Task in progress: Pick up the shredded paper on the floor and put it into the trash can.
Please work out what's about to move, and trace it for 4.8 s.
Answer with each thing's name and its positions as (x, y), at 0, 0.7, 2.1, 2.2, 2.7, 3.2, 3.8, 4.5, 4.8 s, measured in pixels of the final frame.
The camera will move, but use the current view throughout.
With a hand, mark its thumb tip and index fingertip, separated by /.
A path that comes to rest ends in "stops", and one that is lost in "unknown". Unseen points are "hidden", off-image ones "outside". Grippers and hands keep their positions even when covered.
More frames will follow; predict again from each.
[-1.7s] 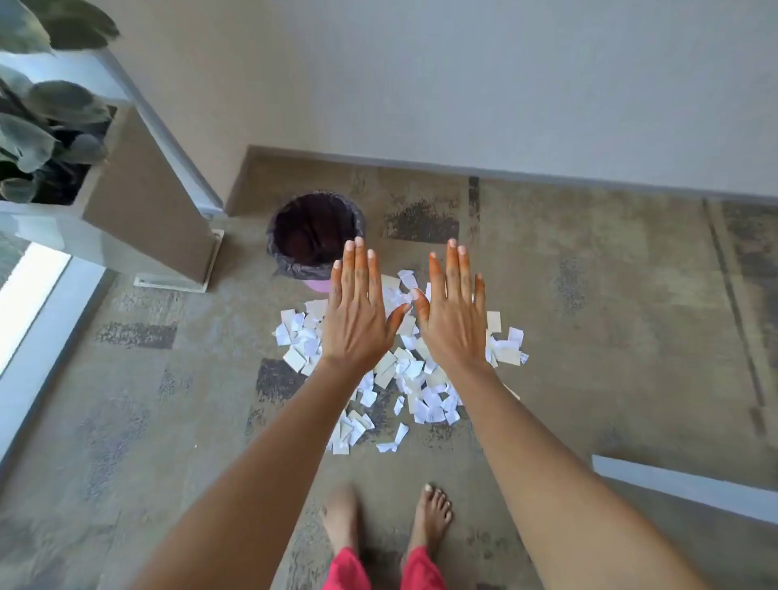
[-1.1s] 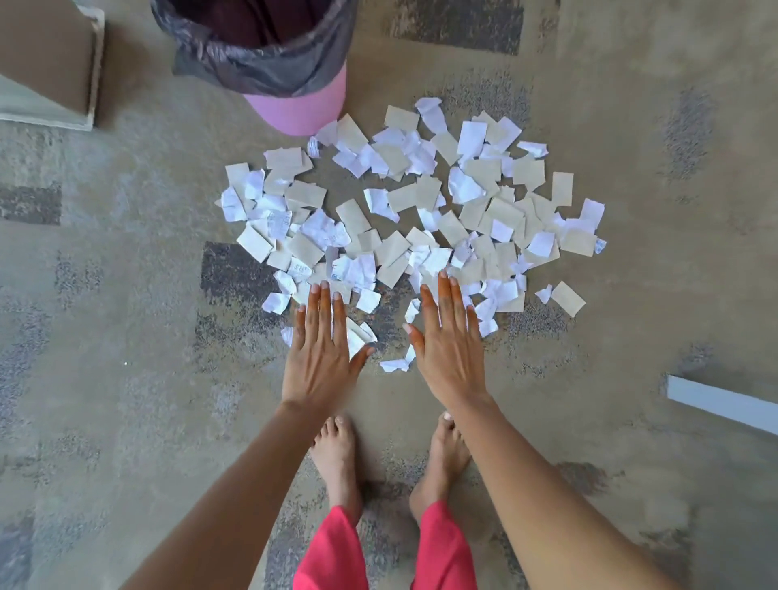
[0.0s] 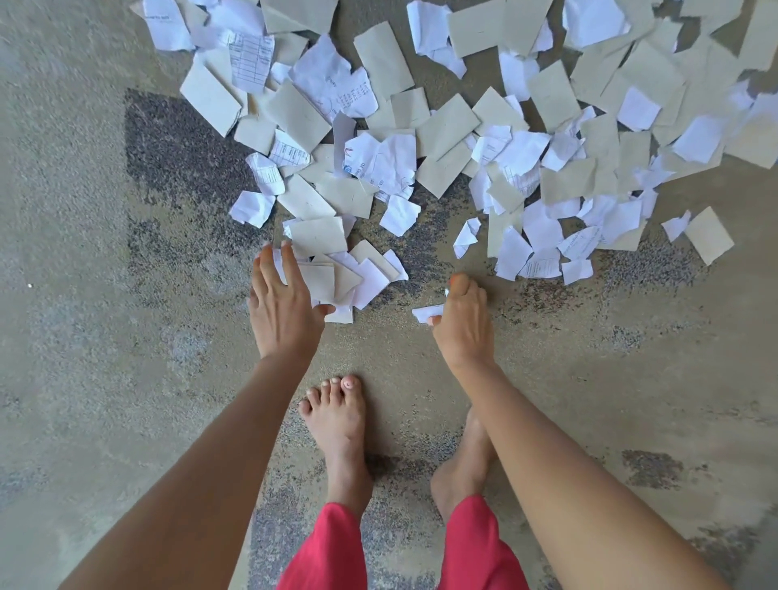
bunch of mostly beige paper scraps: (319, 280) (293, 275) (313, 278) (313, 268) outside hidden hidden outside outside
small bunch of white paper scraps: (428, 314) (379, 273) (371, 246) (373, 233) outside hidden outside outside outside
left hand: (329, 306)/(281, 245) (321, 284)/(256, 253) (336, 285)/(308, 266) (337, 273)/(306, 252) outside unknown
right hand: (432, 316)/(453, 290) (368, 290)/(397, 255) (364, 264)/(376, 252) (373, 248)/(385, 235) outside unknown

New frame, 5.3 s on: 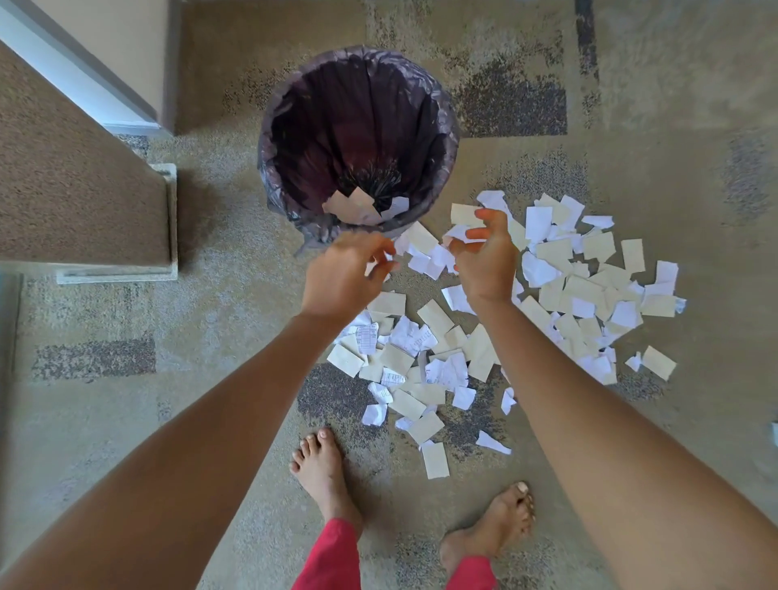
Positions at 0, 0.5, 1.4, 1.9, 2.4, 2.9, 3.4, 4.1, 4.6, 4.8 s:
bunch of beige and printed white paper scraps: (401, 347) (401, 347) (391, 343) (395, 343) (399, 345) (395, 350) (391, 338) (359, 282) (330, 138) (328, 117)
bunch of beige card pieces and white scraps: (447, 350) (447, 350) (430, 357) (434, 352) (434, 350) (440, 352) (455, 336) (476, 256) (437, 143) (412, 119)
left hand: (393, 261)/(389, 253) (378, 365)/(355, 341) (403, 375)/(359, 327) (396, 353)/(356, 342) (398, 355)/(380, 347) (396, 362)/(379, 357) (393, 355)/(376, 352) (362, 300)/(340, 303) (318, 152)/(290, 163) (316, 121)/(286, 134)
right hand: (446, 239)/(473, 218) (463, 360)/(483, 339) (430, 379)/(448, 323) (431, 376)/(456, 329) (438, 374)/(446, 348) (453, 366)/(459, 338) (472, 361)/(478, 329) (493, 292)/(513, 250) (438, 178)/(466, 118) (411, 145)/(434, 82)

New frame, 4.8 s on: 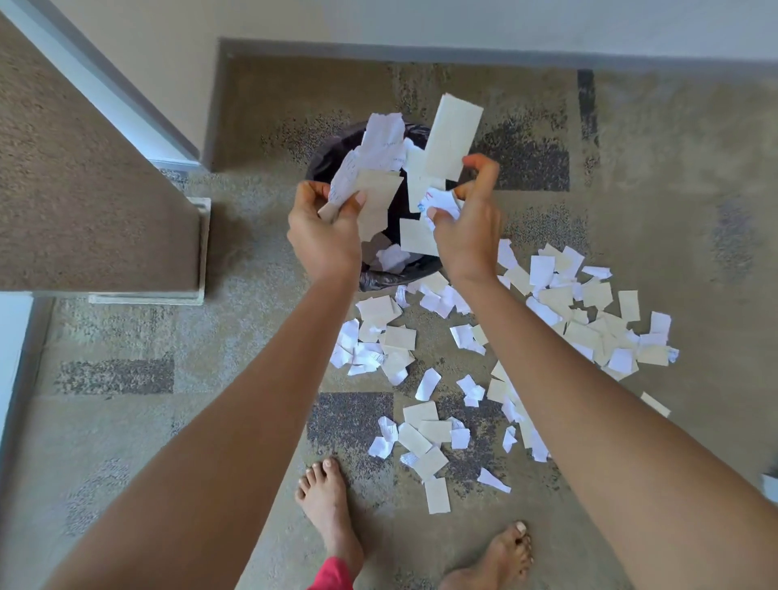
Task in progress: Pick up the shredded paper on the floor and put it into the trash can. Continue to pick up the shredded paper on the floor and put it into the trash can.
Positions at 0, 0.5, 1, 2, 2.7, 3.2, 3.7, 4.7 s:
bunch of beige and printed white paper scraps: (366, 180) (364, 190) (373, 242) stops
bunch of beige card pieces and white scraps: (436, 182) (409, 194) (406, 245) stops
thin stack of beige paper scraps: hidden (348, 347) (348, 347) (348, 347) (341, 341) (346, 344) (360, 371) (365, 377)
bunch of crumpled white and beige scraps: hidden (386, 329) (386, 329) (386, 329) (377, 331) (377, 337) (391, 363) (394, 364)
left hand: (364, 194)/(338, 204) (358, 203)/(334, 201) (369, 213)/(347, 205) (298, 279)/(298, 265) (351, 362)/(320, 319) (366, 367)/(332, 316) (379, 383)/(364, 350) (386, 383)/(348, 374)
right hand: (440, 214)/(464, 166) (415, 222)/(430, 179) (409, 227)/(424, 193) (464, 285)/(466, 267) (395, 354)/(380, 318) (390, 367)/(364, 321) (409, 374)/(393, 346) (393, 379)/(393, 349)

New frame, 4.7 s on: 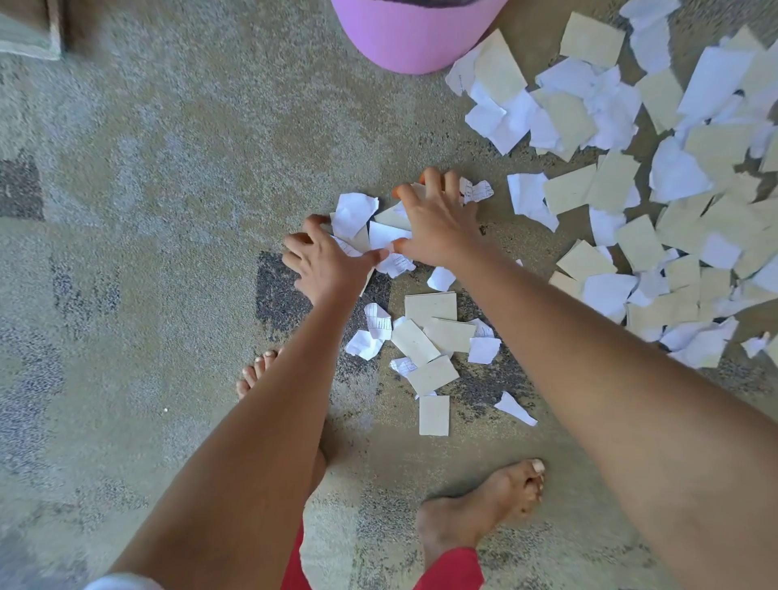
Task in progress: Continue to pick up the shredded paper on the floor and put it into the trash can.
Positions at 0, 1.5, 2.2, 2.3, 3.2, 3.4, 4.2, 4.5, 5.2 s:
thin stack of beige paper scraps: (350, 237) (370, 266) outside outside outside outside hidden hidden hidden
bunch of crumpled white and beige scraps: (401, 221) (471, 232) outside outside outside outside outside hidden hidden
left hand: (385, 253)/(324, 229) (346, 258)/(361, 236) outside outside outside outside (417, 152)/(421, 141) (356, 268)/(368, 249) (364, 271)/(365, 256)
right hand: (397, 247)/(405, 198) (507, 240)/(510, 216) outside outside outside outside (630, 130)/(610, 101) (548, 264)/(530, 238) (525, 306)/(519, 276)

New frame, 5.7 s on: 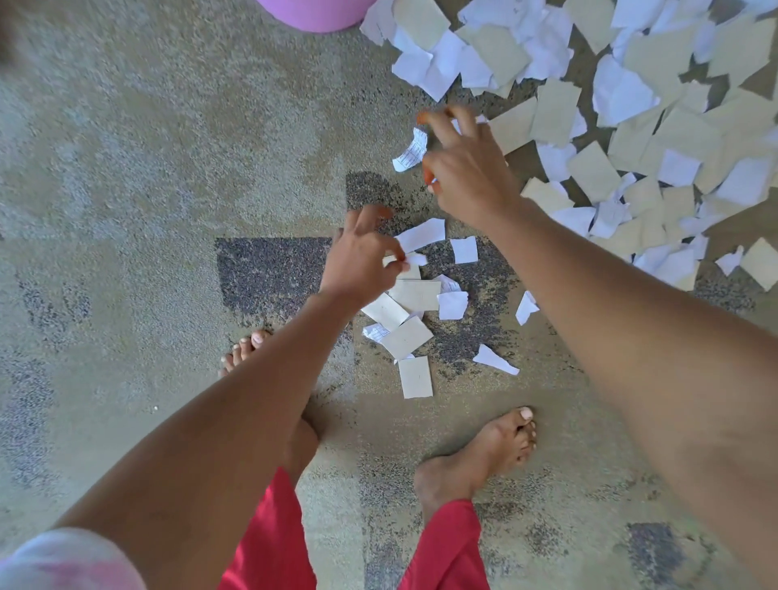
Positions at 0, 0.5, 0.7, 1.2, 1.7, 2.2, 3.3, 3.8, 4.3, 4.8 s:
stack of beige and white paper scraps: (399, 298) (399, 298) (399, 298) (397, 292) (404, 300) (390, 313) (389, 289) (367, 187) outside outside
white scraps with a beige card piece: (445, 298) (445, 298) (445, 298) (445, 298) (445, 298) (423, 310) (436, 316) (480, 217) outside outside
left hand: (405, 268)/(400, 262) (413, 247)/(417, 242) (407, 254)/(414, 238) (394, 288)/(394, 274) (394, 297)/(387, 260) (384, 334)/(378, 285) (368, 301)/(368, 292) (347, 211)/(333, 193) unknown
right hand: (448, 184)/(444, 180) (454, 178)/(442, 170) (460, 190)/(454, 175) (476, 263)/(473, 227) (464, 276)/(469, 261) (407, 352)/(429, 285) (453, 319)/(454, 308) (514, 221)/(534, 217) unknown

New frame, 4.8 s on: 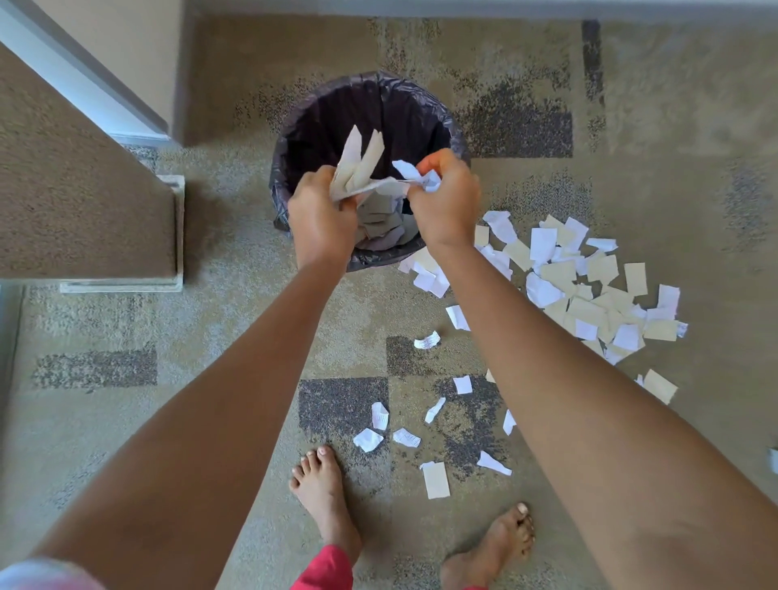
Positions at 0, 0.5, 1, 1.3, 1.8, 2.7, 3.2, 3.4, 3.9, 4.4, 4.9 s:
stack of beige and white paper scraps: (356, 168) (372, 216) (372, 216) (372, 216) hidden hidden hidden hidden hidden hidden hidden
white scraps with a beige card piece: (411, 179) (400, 209) (400, 209) (400, 209) hidden hidden hidden hidden hidden hidden hidden
small handful of paper scraps: (372, 429) (372, 429) (372, 429) (372, 429) (378, 428) (381, 410) (436, 362) (436, 361) (432, 430) (443, 479) (441, 479)
small wad of white paper scraps: (434, 410) (434, 410) (434, 410) (434, 410) (433, 415) (401, 439) (449, 413) (462, 392) (460, 392) (478, 461) (475, 471)
left hand: (350, 194)/(344, 182) (368, 215)/(360, 200) (384, 237)/(371, 225) (387, 320)/(381, 312) (376, 455)/(372, 410) (382, 411)/(375, 404) (427, 363)/(425, 354) (426, 360)/(426, 352) (427, 432)/(426, 422) (439, 484)/(438, 457) (432, 497)/(423, 472)
right hand: (412, 189)/(416, 175) (403, 186)/(422, 177) (448, 201)/(456, 191) (461, 300)/(463, 292) (450, 425)/(433, 405) (416, 458)/(412, 450) (459, 418)/(459, 410) (474, 400)/(471, 381) (474, 387)/(468, 375) (484, 463)/(484, 455) (483, 488)/(485, 472)

